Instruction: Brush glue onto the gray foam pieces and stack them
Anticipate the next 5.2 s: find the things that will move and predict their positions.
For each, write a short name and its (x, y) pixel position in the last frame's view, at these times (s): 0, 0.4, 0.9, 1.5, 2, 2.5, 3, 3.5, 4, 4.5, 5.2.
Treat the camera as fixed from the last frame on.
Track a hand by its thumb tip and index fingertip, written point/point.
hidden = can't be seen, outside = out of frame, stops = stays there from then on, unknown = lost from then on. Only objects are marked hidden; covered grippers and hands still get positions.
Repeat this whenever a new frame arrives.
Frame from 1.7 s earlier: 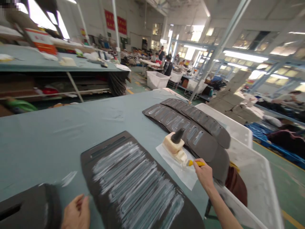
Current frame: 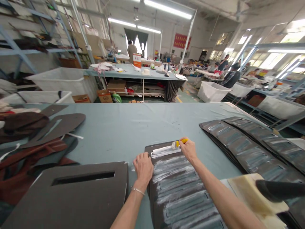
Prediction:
yellow-handled glue brush: (180, 143) (159, 140) (185, 136) (187, 138) (171, 140) (191, 145) (184, 145) (170, 149) (193, 150) (171, 154) (160, 151)
left hand: (149, 158)/(149, 155) (149, 157)/(151, 153) (150, 157)/(151, 152) (151, 157)/(151, 152) (149, 157)/(150, 152) (148, 164)/(152, 160) (148, 164)/(152, 160) (147, 163)/(149, 159) (153, 171)/(154, 165) stops
right hand: (181, 141)/(180, 141) (159, 140)/(157, 139) (184, 136)/(183, 136) (187, 137)/(185, 136) (172, 139)/(170, 139) (192, 144)/(190, 143) (183, 145)/(181, 145) (172, 148)/(170, 148) (193, 149)/(191, 149) (176, 152)/(173, 152) (162, 151)/(160, 150)

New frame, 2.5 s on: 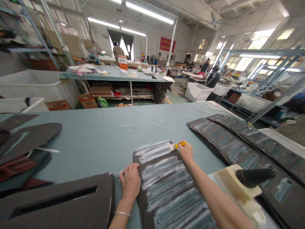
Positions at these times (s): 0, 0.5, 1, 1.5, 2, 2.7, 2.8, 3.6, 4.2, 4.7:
yellow-handled glue brush: (178, 146) (172, 146) (157, 153) (180, 151) (159, 157) (147, 156) (146, 156) (173, 146) (175, 151) (163, 147)
left hand: (136, 171)/(140, 166) (135, 171)/(140, 166) (134, 171)/(137, 166) (141, 178)/(142, 172) (141, 178)/(142, 172) (139, 178)/(141, 172) (139, 179)/(141, 172) (141, 178)/(142, 172) (140, 179)/(142, 172) (136, 170)/(136, 164)
right hand: (180, 144)/(178, 144) (170, 146)/(169, 146) (159, 152)/(157, 152) (180, 150)/(178, 150) (163, 155)/(161, 155) (149, 156)/(147, 155) (148, 155)/(146, 155) (172, 148)/(169, 148) (175, 153)/(173, 152) (165, 148)/(163, 147)

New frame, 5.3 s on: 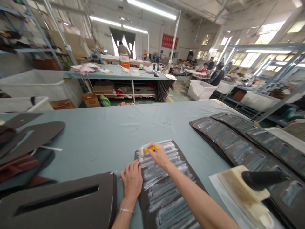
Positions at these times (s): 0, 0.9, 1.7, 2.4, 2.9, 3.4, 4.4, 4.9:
yellow-handled glue brush: (149, 150) (165, 170) (195, 170) (208, 182) (188, 211) (167, 201) outside outside
left hand: (140, 167)/(141, 162) (145, 191)/(147, 184) (148, 207)/(151, 196) outside/(158, 216) outside/(159, 219) outside/(160, 223) outside outside
right hand: (154, 148)/(151, 148) (169, 170)/(166, 169) (196, 170)/(193, 169) (209, 182)/(204, 180) (199, 210)/(193, 206) (168, 202)/(164, 200) outside outside

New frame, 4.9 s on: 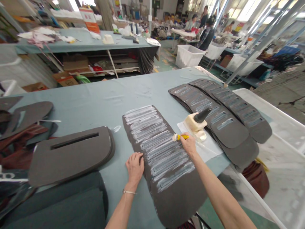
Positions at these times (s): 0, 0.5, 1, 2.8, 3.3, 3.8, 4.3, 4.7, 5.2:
yellow-handled glue brush: (180, 137) (158, 138) (185, 136) (191, 134) (191, 146) (198, 151) (256, 175) (301, 156) (269, 72)
bunch of slotted gray foam pieces: (172, 172) (172, 172) (172, 172) hidden hidden (178, 176) (226, 201) (268, 182) (248, 99)
left hand: (142, 158)/(143, 155) (142, 156)/(143, 152) (135, 157)/(134, 153) unknown
right hand: (181, 137)/(180, 137) (161, 138)/(158, 138) (183, 136)/(180, 134) (182, 141)/(182, 142) (186, 157)/(184, 151) (197, 162)/(193, 157) (249, 187)/(243, 178) (290, 168)/(281, 159) (264, 82)/(259, 81)

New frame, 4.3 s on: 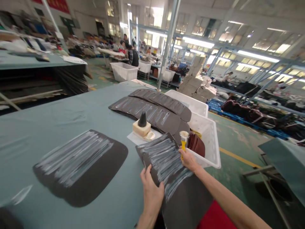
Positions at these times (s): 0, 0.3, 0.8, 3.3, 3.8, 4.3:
yellow-handled glue brush: (183, 145) (194, 121) (169, 79) (100, 126) (90, 86) (166, 83)
bunch of slotted gray foam pieces: (175, 178) (189, 145) (168, 97) (149, 93) stops
gray foam piece: (82, 165) (82, 165) hidden (86, 161) (72, 120) (167, 92)
left hand: (159, 180)/(151, 166) (173, 147)/(167, 134) (162, 95)/(157, 90) (57, 172)/(44, 171) unknown
right hand: (183, 156)/(179, 152) (193, 130)/(189, 127) (170, 85)/(168, 84) (99, 138)/(97, 135) (93, 102)/(88, 99) (166, 91)/(165, 89)

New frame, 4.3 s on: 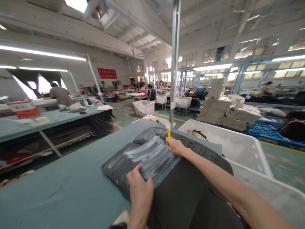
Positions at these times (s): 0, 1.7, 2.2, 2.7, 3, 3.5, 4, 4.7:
yellow-handled glue brush: (169, 134) hidden hidden hidden hidden outside hidden hidden
gray foam piece: (162, 170) hidden hidden hidden (176, 148) stops

